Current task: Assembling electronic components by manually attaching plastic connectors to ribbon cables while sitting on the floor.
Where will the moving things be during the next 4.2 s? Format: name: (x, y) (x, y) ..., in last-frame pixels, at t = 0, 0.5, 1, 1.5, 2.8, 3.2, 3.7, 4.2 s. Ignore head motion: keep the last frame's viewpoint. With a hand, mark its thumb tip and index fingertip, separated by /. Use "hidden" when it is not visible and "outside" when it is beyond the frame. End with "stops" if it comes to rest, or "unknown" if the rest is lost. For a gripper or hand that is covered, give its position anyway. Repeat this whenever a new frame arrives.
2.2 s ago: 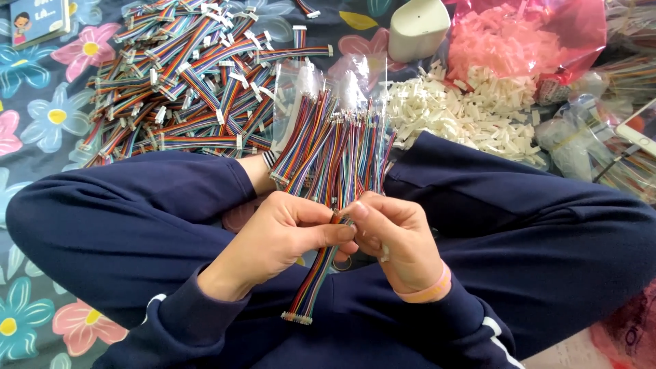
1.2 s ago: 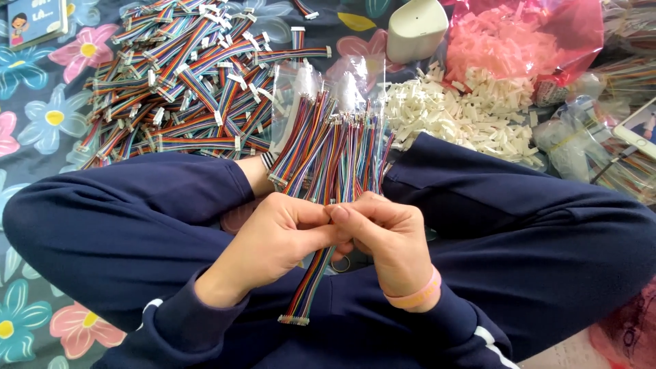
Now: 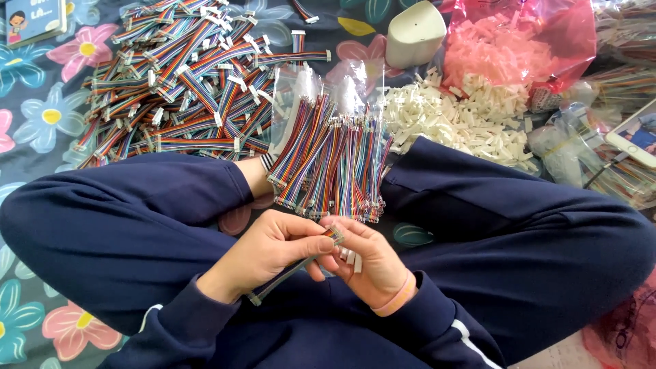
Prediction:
rainbow ribbon cable: (293, 266) (288, 259) (283, 265) (278, 270) (275, 266) (275, 260) stops
white plastic connector: hidden (339, 227) (326, 245) (333, 247) (329, 245) (330, 244) (329, 240) (328, 246)
left hand: (327, 245)/(337, 252) (322, 238)/(332, 243) (320, 266)/(328, 271) (317, 265)/(320, 271) (312, 261)/(315, 270) (312, 261)/(314, 269) (312, 255)/(318, 271) (311, 258)/(310, 277)
right hand: (340, 228)/(327, 221) (347, 226)/(336, 231) (338, 259)/(326, 250) (344, 255)/(337, 243) (338, 254)/(334, 241) (337, 253)/(337, 242) (330, 247)/(333, 240) (322, 254)/(326, 245)

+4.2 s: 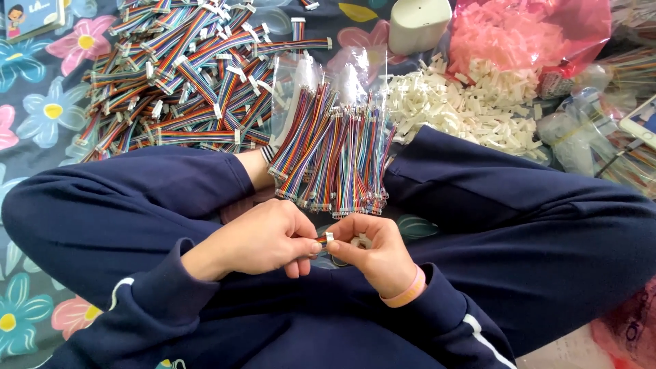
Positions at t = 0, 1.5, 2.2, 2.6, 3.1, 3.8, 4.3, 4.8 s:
rainbow ribbon cable: (275, 249) (267, 240) (249, 167) hidden hidden hidden hidden hidden
rainbow ribbon cable: hidden hidden hidden (353, 168) (348, 175) (353, 176) (340, 173) (315, 182)
white plastic connector: (329, 239) (334, 231) (308, 152) hidden hidden hidden hidden hidden
left hand: (312, 251)/(311, 270) (323, 243)/(327, 225) (279, 164)/(275, 148) (335, 204)/(324, 212) (336, 206)/(331, 222) (356, 197)/(362, 208) (348, 221)/(359, 226) (322, 188)/(337, 196)
right hand: (324, 246)/(327, 238) (342, 234)/(339, 227) (369, 205)/(367, 202) (365, 208)/(369, 214) (353, 213)/(361, 215) (364, 210)/(354, 216) (350, 232)/(345, 231) (339, 245)/(340, 249)

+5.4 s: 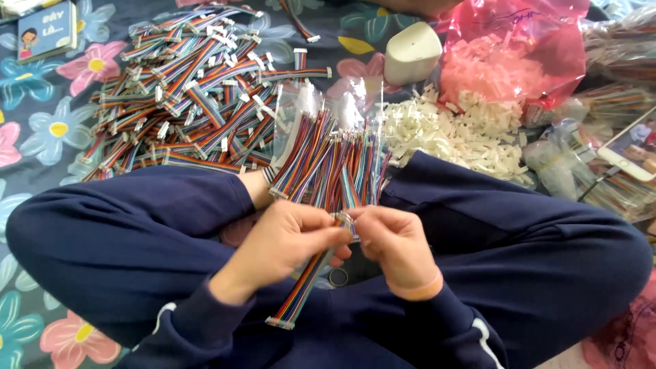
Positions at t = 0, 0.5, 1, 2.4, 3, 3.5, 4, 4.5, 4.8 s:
rainbow ribbon cable: (310, 273) (306, 283) (306, 285) (294, 282) (285, 282) (289, 286) (285, 283) (282, 281) (280, 277)
white plastic connector: hidden hidden hidden (339, 246) (326, 256) (328, 260) (336, 262) (334, 259) (331, 260)
left hand: (342, 236)/(343, 240) (343, 249)/(346, 262) (340, 251)/(344, 263) (324, 264)/(331, 271) (328, 277)/(333, 287) (329, 285)/(332, 294) (323, 275)/(321, 287) (322, 272)/(317, 284) (318, 271)/(313, 284)
right hand: (360, 220)/(348, 219) (353, 229)/(343, 235) (346, 239)/(340, 239) (342, 257)/(337, 234) (336, 263)/(325, 263) (339, 268)/(328, 265) (347, 262)/(340, 258) (345, 263)/(334, 259) (341, 267)/(332, 260)

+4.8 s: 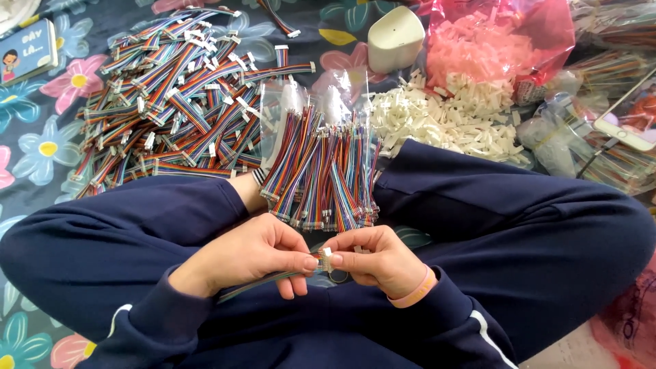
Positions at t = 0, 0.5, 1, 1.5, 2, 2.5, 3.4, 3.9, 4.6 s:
rainbow ribbon cable: (271, 277) (271, 277) (271, 274) (268, 269) (267, 268) (261, 262) (267, 263) (275, 254) (268, 259)
white plastic connector: (326, 255) (325, 257) (326, 257) (320, 254) (319, 257) (324, 246) (327, 239) stops
left hand: (311, 268)/(307, 281) (309, 271)/(308, 277) (310, 275)/(309, 284) (309, 266)/(307, 277) (305, 266)/(304, 285) (307, 258)/(299, 270) (315, 265)/(315, 254) stops
right hand: (336, 261)/(327, 256) (329, 263)/(328, 254) (327, 262)/(329, 255) (325, 258)/(321, 253) (321, 266)/(319, 260) (329, 252)/(324, 245) (333, 244)/(328, 238) stops

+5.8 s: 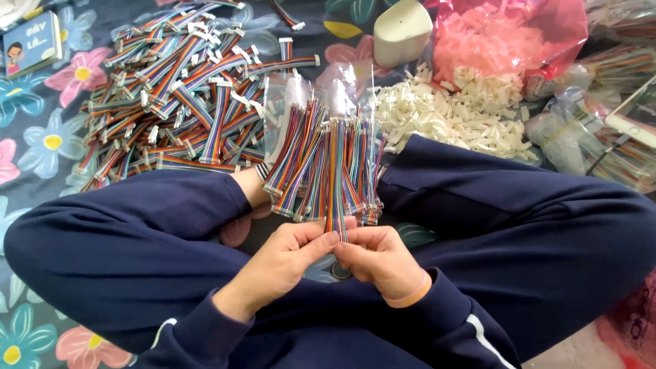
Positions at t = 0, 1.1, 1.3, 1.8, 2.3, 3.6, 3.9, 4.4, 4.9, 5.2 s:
rainbow ribbon cable: (336, 184) (300, 263) (308, 272) (305, 278) (295, 253) (270, 286) (269, 281) (271, 279) (269, 277) (270, 270)
white plastic connector: hidden hidden hidden hidden (353, 230) (326, 251) (329, 254) (328, 253) stops
left hand: (334, 240)/(349, 245) (324, 229)/(332, 237) (332, 244)/(344, 247) (342, 246)/(344, 248) (328, 220)/(335, 228) (312, 274)/(315, 287) (311, 270)/(314, 279) stops
right hand: (342, 248)/(334, 251) (353, 221)/(335, 230) (356, 218)/(341, 228) (347, 222)/(336, 230) (359, 221)/(339, 192) (336, 256)/(325, 251) (341, 256)/(331, 250) (339, 255)/(329, 249) (330, 258)/(327, 248) (319, 261)/(322, 251)

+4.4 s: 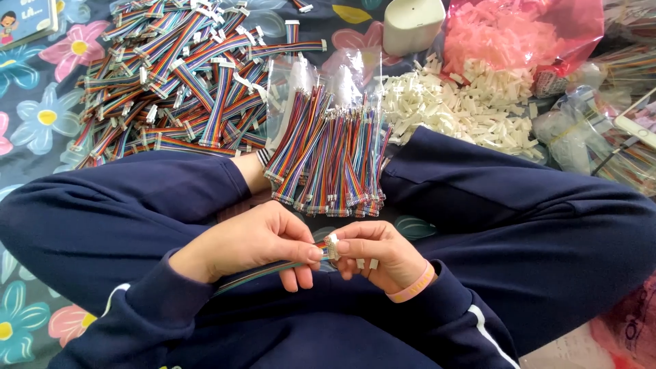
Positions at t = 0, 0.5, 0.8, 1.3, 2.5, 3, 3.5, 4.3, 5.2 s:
rainbow ribbon cable: (273, 268) (271, 265) (271, 258) (266, 256) (263, 242) (240, 198) (218, 95) stops
rainbow ribbon cable: hidden hidden hidden hidden hidden hidden hidden (310, 187) (303, 255)
white plastic connector: (331, 244) (328, 243) (326, 244) (322, 245) (331, 228) (310, 184) (227, 47) stops
left hand: (315, 261)/(317, 269) (311, 260)/(312, 268) (312, 257)/(311, 270) (310, 255)/(308, 274) (314, 246)/(308, 238) (281, 192)/(284, 176) (322, 204)/(308, 204) (324, 229)/(337, 230) (329, 219)/(335, 234)
right hand: (342, 246)/(332, 240) (332, 249)/(329, 238) (321, 252)/(323, 242) (318, 251)/(318, 242) (336, 230)/(333, 223) (349, 217)/(344, 215) (352, 211)/(344, 211) (323, 251)/(323, 260) (352, 208)/(341, 209)

